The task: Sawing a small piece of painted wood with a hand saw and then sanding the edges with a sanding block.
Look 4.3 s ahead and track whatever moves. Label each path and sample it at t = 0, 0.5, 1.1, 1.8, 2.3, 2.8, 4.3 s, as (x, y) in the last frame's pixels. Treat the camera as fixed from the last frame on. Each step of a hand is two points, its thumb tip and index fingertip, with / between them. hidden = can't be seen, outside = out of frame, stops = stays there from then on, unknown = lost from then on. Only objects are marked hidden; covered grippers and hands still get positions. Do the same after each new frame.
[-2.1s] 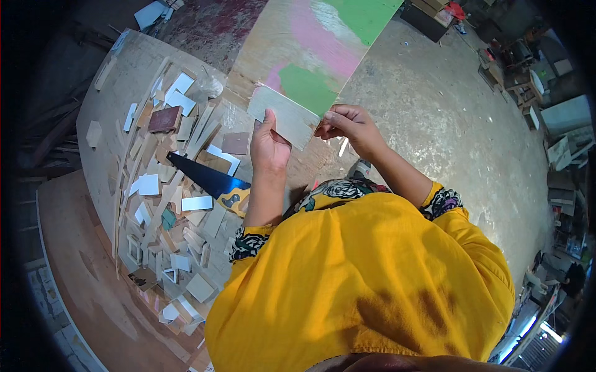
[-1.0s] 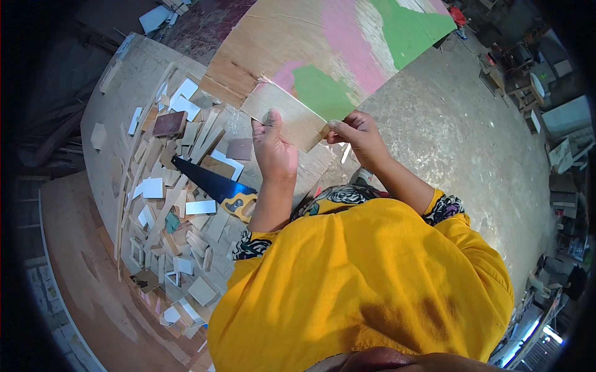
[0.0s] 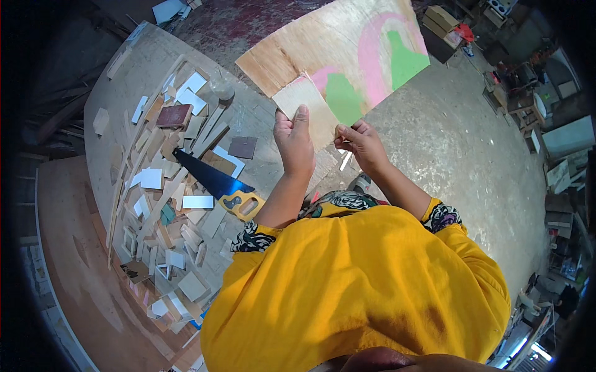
plywood sheet painted pink and green: (343, 56) (334, 64) (341, 68) (327, 118) (323, 103) (325, 83) (319, 130)
small pale plywood rectangle: (306, 111) (299, 121) (303, 120) (300, 164) (295, 160) (295, 149) (304, 175)
left hand: (304, 107)/(297, 96) (293, 115)/(286, 103) (300, 116)/(295, 106) (290, 155)/(293, 147) (282, 153)/(287, 148) (281, 141)/(287, 134) (298, 170)/(294, 165)
right hand: (341, 126)/(339, 129) (334, 148)/(338, 152) (324, 129)/(318, 104) (341, 150)/(337, 142) (334, 157)/(331, 154) (325, 161)/(324, 159) (327, 179)/(330, 184)

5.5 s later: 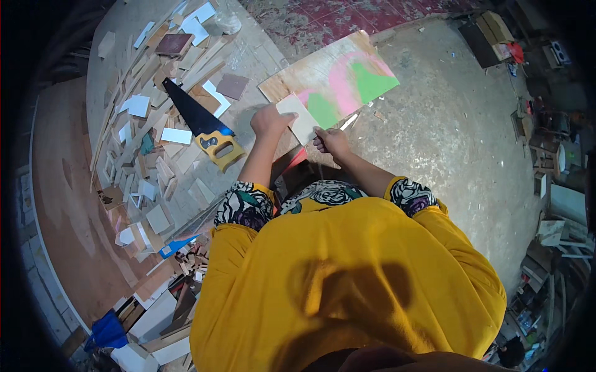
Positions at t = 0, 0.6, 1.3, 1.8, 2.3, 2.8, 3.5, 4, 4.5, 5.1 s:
small pale plywood rectangle: (298, 119) (301, 121) (304, 121) (304, 118) (304, 116) (305, 117) (309, 108) (309, 112) stops
hand saw with yellow handle: (202, 123) (202, 123) (202, 123) (202, 123) (202, 123) (202, 123) (202, 123) (201, 128) (213, 113) (342, 83)
left hand: (294, 115)/(276, 115) (292, 106)/(276, 90) (291, 105)/(275, 88) unknown
right hand: (315, 127)/(315, 140) (318, 130)/(319, 142) (340, 112)/(334, 114) (342, 107)/(337, 109) (340, 106)/(336, 107) (339, 107)/(335, 108) (249, 157)/(244, 147) (239, 174)/(238, 169) (260, 132)/(252, 119) (374, 130)/(375, 127)

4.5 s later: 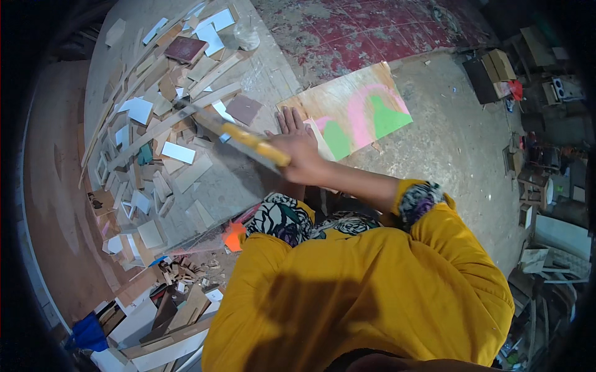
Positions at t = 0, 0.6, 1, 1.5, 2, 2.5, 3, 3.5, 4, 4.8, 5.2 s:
hand saw with yellow handle: (231, 135) (367, 128) (370, 135) (357, 131) (380, 136) (427, 118) (414, 120) (416, 120) (434, 104) (350, 112) (348, 115)
right hand: (278, 164)/(272, 149) (386, 176)/(387, 173) (389, 180)/(388, 177) (376, 172)/(375, 167) (399, 179)/(399, 176) (420, 145)/(424, 147) (405, 119)/(409, 121) (405, 124)/(411, 121) (421, 117)/(424, 120) (372, 135)/(372, 138) (370, 140)/(370, 143)

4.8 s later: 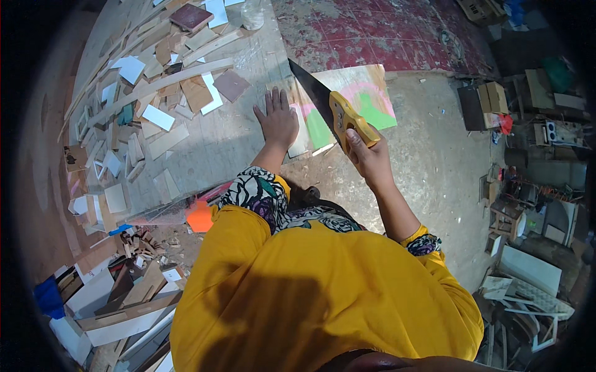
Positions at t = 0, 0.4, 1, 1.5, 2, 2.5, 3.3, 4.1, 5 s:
hand saw with yellow handle: (330, 104) (327, 106) (323, 107) (318, 102) (310, 96) (309, 99) (318, 105) stops
right hand: (348, 130)/(347, 134) (344, 134)/(344, 138) (338, 136)/(337, 135) (329, 125)/(330, 128) (319, 121)/(322, 122) (311, 127)/(315, 126) (327, 138)/(330, 141) (335, 151)/(348, 130) (332, 140)/(339, 125)

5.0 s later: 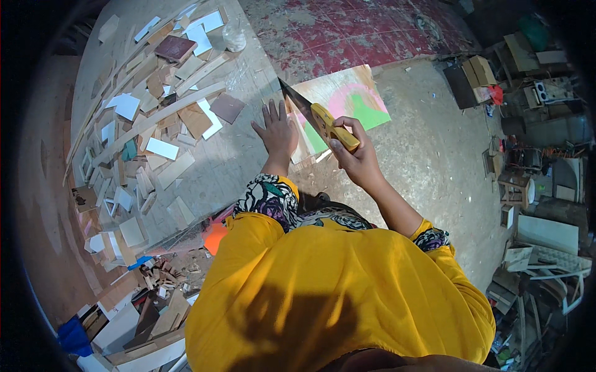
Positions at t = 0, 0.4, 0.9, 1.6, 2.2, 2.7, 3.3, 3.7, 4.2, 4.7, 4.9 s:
hand saw with yellow handle: (313, 113) (314, 111) (310, 107) (308, 102) (302, 101) (305, 103) (303, 102) (300, 101) (301, 108) (320, 119) (311, 108)
right hand: (332, 142)/(336, 127) (332, 137)/(336, 121) (327, 127)/(330, 112) (326, 115)/(328, 102) (315, 116)/(318, 105) (319, 131)/(323, 117) (310, 111)/(311, 102) (311, 119)/(313, 108) (313, 148)/(318, 136) (341, 139)/(344, 125) (323, 113)/(327, 102)

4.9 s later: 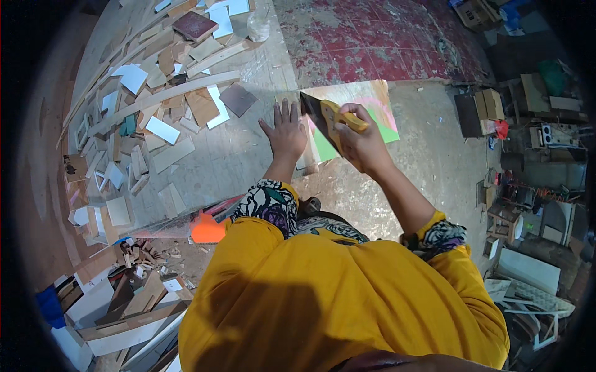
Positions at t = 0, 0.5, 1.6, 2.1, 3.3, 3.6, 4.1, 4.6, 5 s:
hand saw with yellow handle: (325, 118) (318, 122) (325, 128) (332, 121) (332, 145) (330, 149) (334, 111) (317, 114) (316, 119)
right hand: (337, 126)/(342, 115) (327, 159)/(332, 147) (341, 140)/(344, 127) (349, 134)/(352, 120) (351, 187)/(355, 175) (342, 199)/(346, 188) (349, 103)/(350, 96) (324, 122)/(329, 112) (321, 145)/(327, 132)

